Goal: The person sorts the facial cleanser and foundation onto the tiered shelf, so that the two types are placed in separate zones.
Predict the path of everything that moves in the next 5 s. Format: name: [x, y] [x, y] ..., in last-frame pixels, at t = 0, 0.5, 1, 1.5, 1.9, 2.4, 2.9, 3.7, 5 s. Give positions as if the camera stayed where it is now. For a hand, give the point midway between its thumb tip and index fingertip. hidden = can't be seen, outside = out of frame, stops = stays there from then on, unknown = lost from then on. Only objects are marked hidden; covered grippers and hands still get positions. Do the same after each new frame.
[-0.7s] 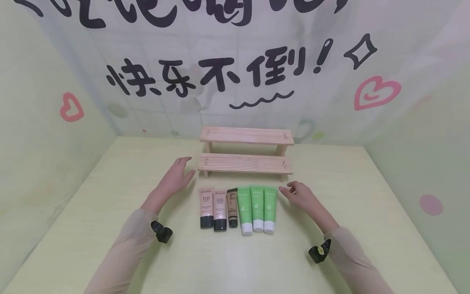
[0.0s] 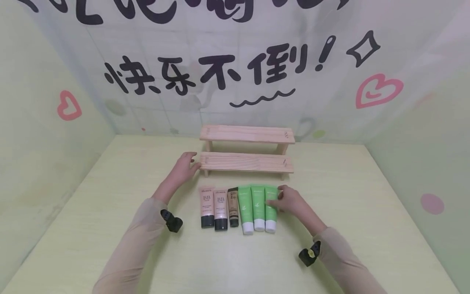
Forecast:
green facial cleanser tube with white cap: [271, 209] [270, 210] [273, 211] [274, 207] [272, 200] [268, 198] [259, 190] [243, 172] [229, 141]
right hand: [275, 197] [273, 200] [272, 206] [275, 201] [271, 194] [266, 191] [258, 182] [242, 165] [228, 135]

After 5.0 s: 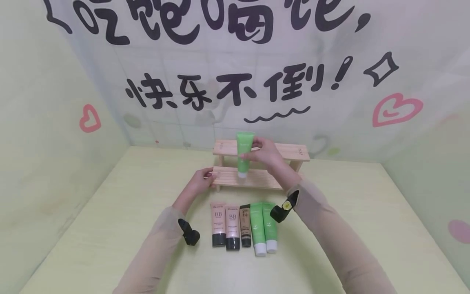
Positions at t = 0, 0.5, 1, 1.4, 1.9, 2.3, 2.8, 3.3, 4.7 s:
green facial cleanser tube with white cap: [244, 155] [239, 138] [236, 132] [234, 131] stops
right hand: [243, 150] [239, 133] [236, 126] [234, 124] [233, 126] [235, 127] [241, 133] [247, 143] [261, 177]

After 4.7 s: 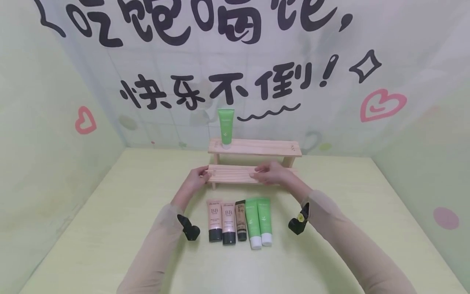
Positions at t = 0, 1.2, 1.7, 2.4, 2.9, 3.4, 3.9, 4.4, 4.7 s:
green facial cleanser tube with white cap: [265, 222] [265, 222] [265, 220] [263, 221] [265, 220] [266, 217] [265, 210] [264, 201] [263, 196]
right hand: [254, 174] [265, 196] [267, 205] [264, 211] [266, 211] [267, 208] [265, 202] [263, 193] [262, 188]

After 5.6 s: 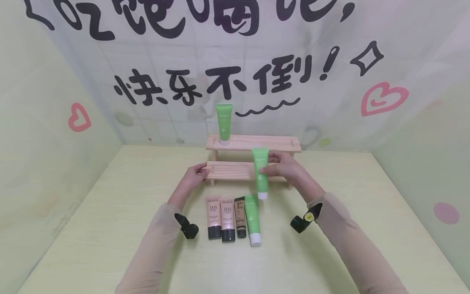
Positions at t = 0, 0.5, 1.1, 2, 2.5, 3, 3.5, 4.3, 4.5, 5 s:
green facial cleanser tube with white cap: [261, 173] [259, 158] [260, 138] [260, 126] stops
right hand: [262, 165] [261, 152] [262, 130] [263, 120] [261, 118] [261, 119] [261, 120] [266, 122] [269, 125] [268, 135]

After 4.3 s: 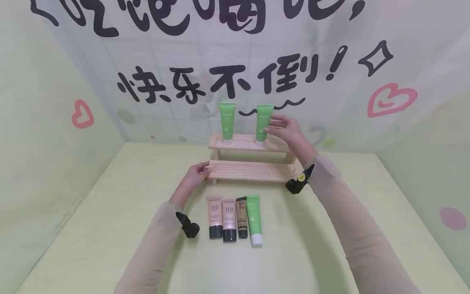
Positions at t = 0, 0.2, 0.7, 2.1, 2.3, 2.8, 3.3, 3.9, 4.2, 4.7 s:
right hand: [270, 122] [273, 125] [271, 136] [259, 170] [258, 174] [257, 184] [257, 192] [257, 198] [256, 202] [253, 203]

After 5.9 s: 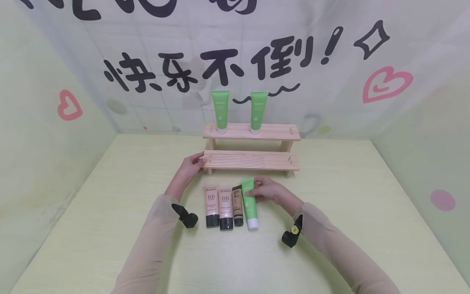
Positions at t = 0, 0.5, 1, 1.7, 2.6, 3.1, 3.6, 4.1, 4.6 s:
green facial cleanser tube with white cap: [250, 204] [250, 203] [251, 202] [255, 198] [261, 187] [262, 182] [263, 180] [265, 176] [268, 173]
right hand: [248, 191] [246, 189] [249, 187] [254, 183] [260, 175] [263, 171] [263, 169] [265, 165] [269, 162]

